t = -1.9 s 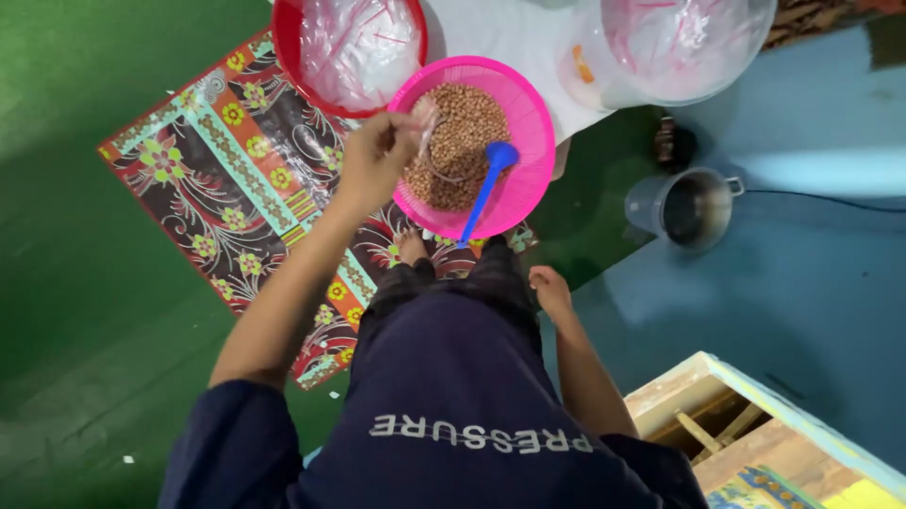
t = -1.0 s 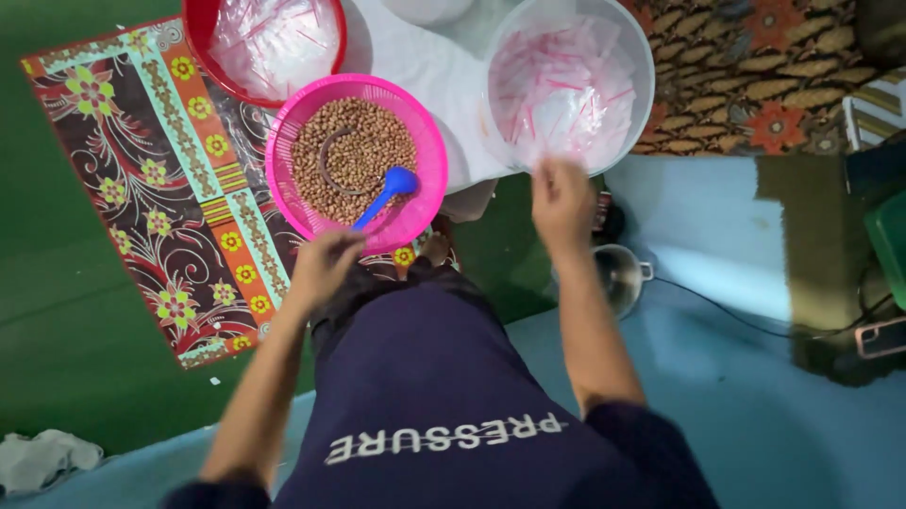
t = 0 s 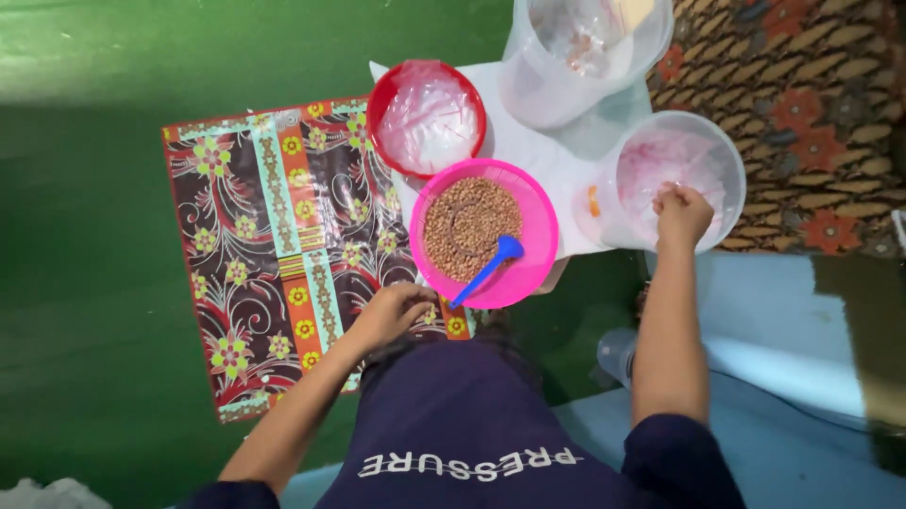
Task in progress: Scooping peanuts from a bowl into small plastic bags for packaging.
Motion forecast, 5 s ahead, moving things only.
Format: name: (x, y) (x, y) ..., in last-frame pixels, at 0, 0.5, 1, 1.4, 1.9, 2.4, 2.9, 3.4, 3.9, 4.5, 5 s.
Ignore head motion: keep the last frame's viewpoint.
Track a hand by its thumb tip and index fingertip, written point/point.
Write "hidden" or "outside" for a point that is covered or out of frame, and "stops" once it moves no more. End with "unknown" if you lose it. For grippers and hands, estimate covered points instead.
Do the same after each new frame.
blue plastic scoop: (491, 266) (491, 266) (491, 266) (491, 266) (491, 266) (491, 266) (493, 263) (529, 229) (540, 225) (568, 227) (560, 233)
small clear zip bag: (668, 194) (524, 270) (497, 265) (459, 289) (480, 268) (497, 256) (438, 257) (432, 274) (454, 266) (483, 247) (480, 244)
left hand: (431, 306)/(435, 299) (540, 286)/(539, 268) (501, 285)/(502, 277) (458, 300)/(456, 295) (484, 280)/(484, 263) (491, 282)/(499, 274) (428, 266)/(428, 264) (425, 276)/(426, 272) (443, 274)/(444, 270) (478, 256)/(475, 259) (475, 254)/(471, 258)
right hand: (662, 189)/(667, 184) (526, 276)/(524, 265) (496, 280)/(499, 270) (460, 290)/(462, 286) (487, 276)/(496, 265) (503, 265)/(502, 264) (480, 294)/(467, 278) (529, 239)/(527, 224) (549, 238)/(547, 224) (581, 245)/(577, 229) (569, 253)/(565, 237)

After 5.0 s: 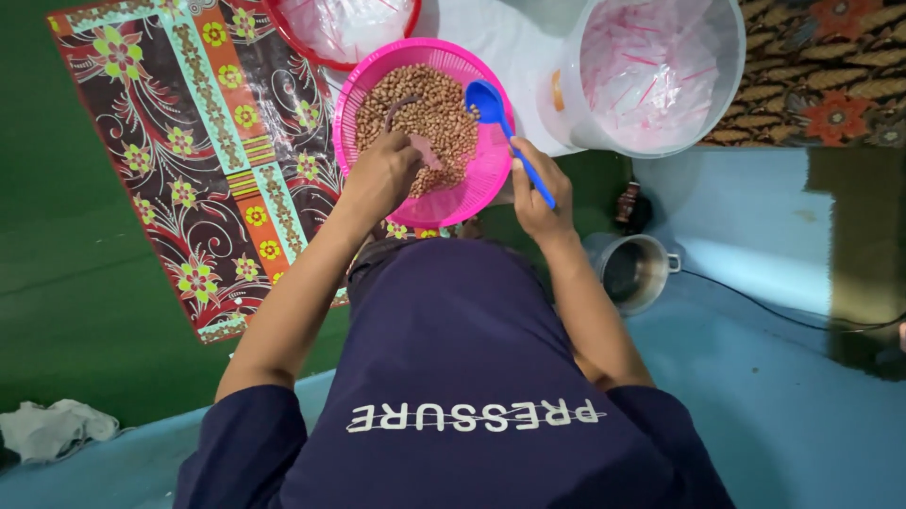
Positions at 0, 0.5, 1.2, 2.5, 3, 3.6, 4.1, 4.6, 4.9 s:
blue plastic scoop: (507, 133) (452, 156) (504, 182) (533, 193) (600, 241) (582, 251) (601, 257) (598, 256) (562, 219)
small clear zip bag: (423, 153) (419, 143) (462, 185) (442, 65) hidden hidden hidden hidden hidden
small clear zip bag: hidden hidden hidden hidden hidden hidden hidden (655, 56) (544, 177)
left hand: (419, 165)/(414, 170) (413, 149)/(403, 129) (450, 184)/(451, 180) (461, 79)/(454, 86) (474, 120)/(469, 106) (479, 126)/(470, 124) (583, 77)/(581, 75) (651, 59)/(643, 55) (524, 188)/(540, 177)
right hand: (517, 159)/(512, 138) (461, 200)/(455, 182) (499, 178)/(491, 174) (509, 189)/(514, 175) (584, 234)/(585, 231) (569, 249)/(569, 238) (587, 252)/(588, 239) (583, 252)/(581, 249) (526, 211)/(575, 163)

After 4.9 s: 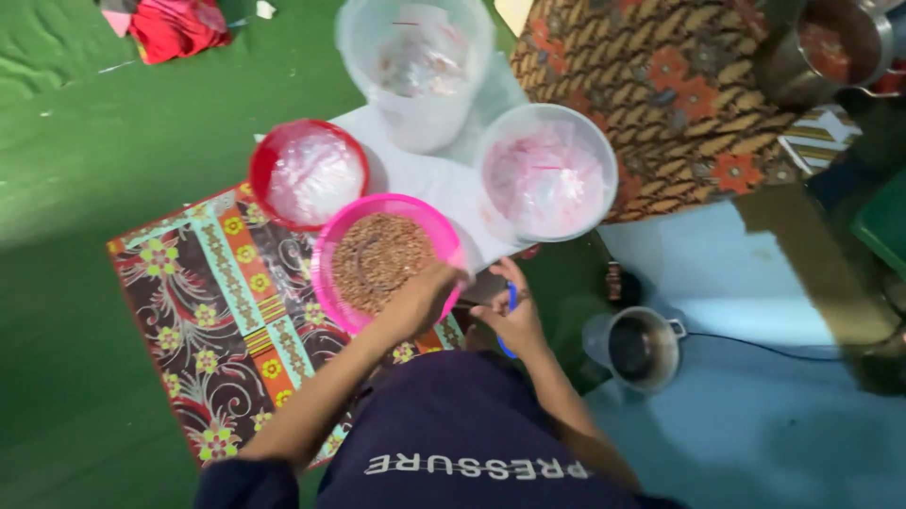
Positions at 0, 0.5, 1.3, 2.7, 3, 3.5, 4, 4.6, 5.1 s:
blue plastic scoop: (510, 308) (405, 303) (388, 316) (436, 249) (450, 251) (440, 260) (421, 273) (418, 297) (408, 291)
small clear zip bag: (469, 277) (345, 317) (347, 337) (351, 355) (353, 349) (369, 296) (380, 276) (382, 320) (388, 329)
left hand: (454, 289)/(466, 277) (341, 328)/(342, 324) (353, 346)/(350, 341) (351, 369)/(352, 362) (351, 355)/(347, 358) (366, 304)/(363, 287) (380, 286)/(367, 272) (379, 328)/(385, 322) (387, 332)/(385, 329)
right hand: (472, 308)/(505, 261) (356, 310)/(362, 292) (346, 337)/(350, 338) (438, 271)/(432, 256) (464, 261)/(458, 252) (462, 282)/(453, 268) (438, 312)/(430, 293) (408, 325)/(403, 291) (387, 331)/(388, 328)

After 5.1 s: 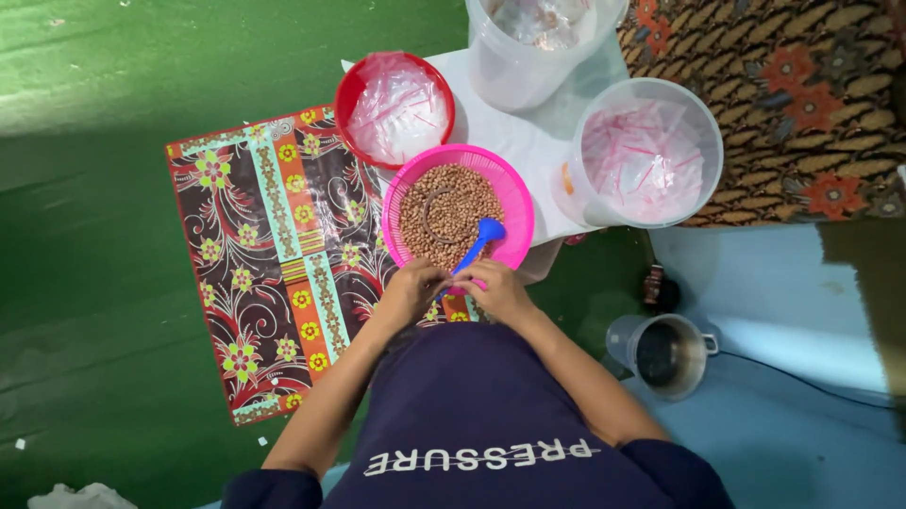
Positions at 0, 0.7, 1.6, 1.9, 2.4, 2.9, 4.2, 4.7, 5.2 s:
small clear zip bag: (453, 281) hidden (512, 128) (514, 132) hidden hidden hidden hidden hidden
small clear zip bag: hidden hidden hidden hidden hidden (372, 135) (449, 201) (471, 224) (507, 246)
clear plastic bag: hidden hidden hidden hidden hidden hidden (455, 180) (447, 198) (400, 121)
left hand: (450, 284)/(449, 281) (432, 293)/(429, 280) (400, 341)/(396, 327) (372, 388)/(365, 378) (369, 292)/(366, 285) (372, 141)/(372, 128) (434, 198)/(434, 199) (450, 202)/(445, 203) (426, 154)/(399, 124)
right hand: (454, 283)/(454, 281) (556, 127)/(573, 100) (502, 134)/(503, 135) (503, 152)/(510, 143) (530, 74)/(549, 49) (531, 298)/(530, 295) (483, 262)/(487, 236) (479, 232)/(476, 228) (509, 257)/(513, 263)

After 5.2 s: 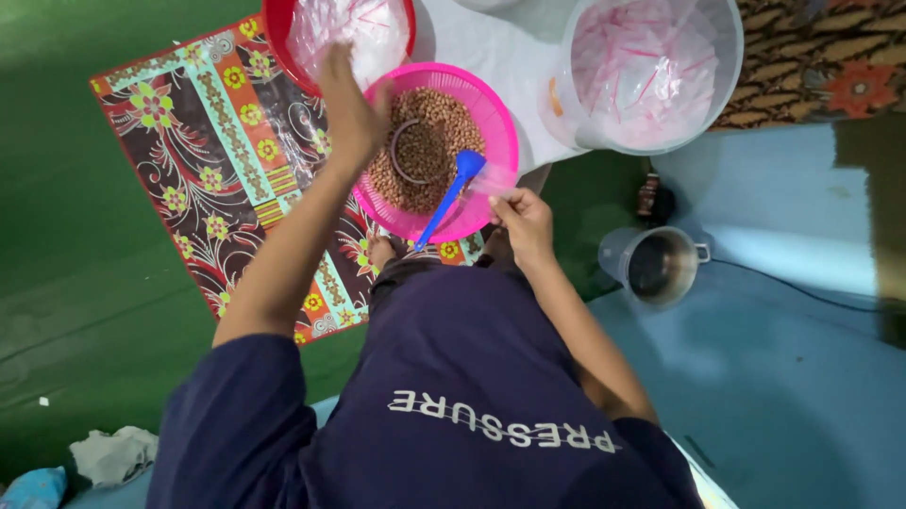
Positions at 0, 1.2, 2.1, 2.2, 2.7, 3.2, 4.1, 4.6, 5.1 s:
blue plastic scoop: (452, 195) (452, 195) (452, 195) (452, 195) (452, 195) (445, 200) (489, 201) (469, 209) (462, 219)
small clear zip bag: (490, 184) (483, 210) (488, 234) (476, 241) (439, 249) (408, 255) (395, 238) (413, 234) (409, 209)
left hand: (386, 81)/(347, 44) (475, 221)/(468, 192) (497, 242)/(489, 225) (488, 245)/(475, 229) (433, 240)/(421, 237) (395, 252)/(395, 249) (393, 240)/(392, 236) (402, 235)/(400, 230) (407, 219)/(404, 216)
right hand: (493, 197)/(498, 203) (505, 212)/(499, 208) (494, 233)/(499, 229) (480, 239)/(482, 237) (446, 242)/(448, 243) (438, 221)/(422, 208) (498, 202)/(490, 188) (484, 205)/(473, 196) (490, 229)/(478, 207)

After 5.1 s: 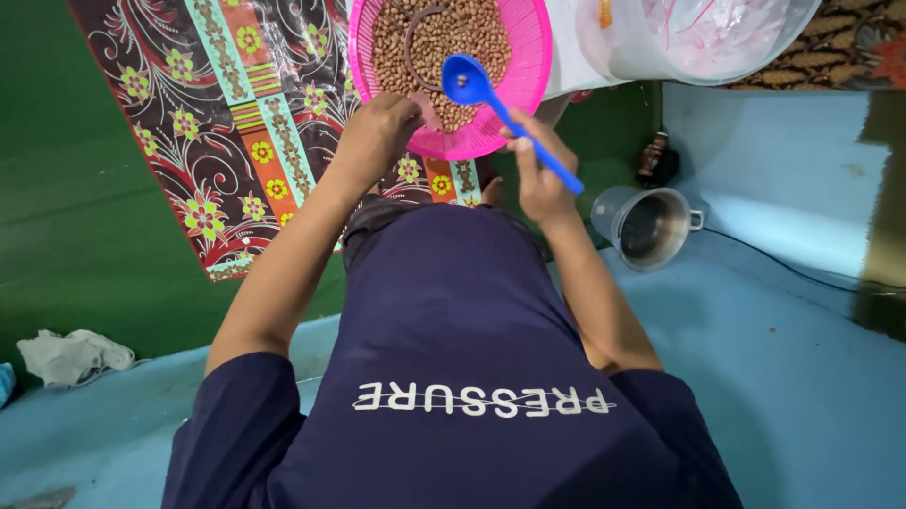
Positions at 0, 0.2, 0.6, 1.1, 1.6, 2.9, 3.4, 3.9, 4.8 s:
blue plastic scoop: (501, 113) (468, 117) (481, 85) (478, 85) (515, 96) (526, 93) (481, 93) stops
small clear zip bag: (423, 110) (435, 106) (420, 101) (407, 104) (434, 103) (443, 108) (460, 148) (453, 146) (565, 30)
left hand: (419, 123)/(416, 118) (425, 106)/(416, 118) (416, 105)/(411, 106) (400, 109)/(396, 122) (425, 103)/(423, 95) (432, 112)/(434, 106) (450, 158)/(454, 158) (450, 154)/(448, 150) (423, 157)/(407, 113)
right hand: (522, 138)/(511, 110) (483, 162)/(473, 134) (482, 111)/(476, 81) (495, 104)/(491, 80) (524, 126)/(521, 100) (543, 108)/(536, 92) (457, 156)/(459, 128) (450, 153)/(456, 151) outside/(595, 7)

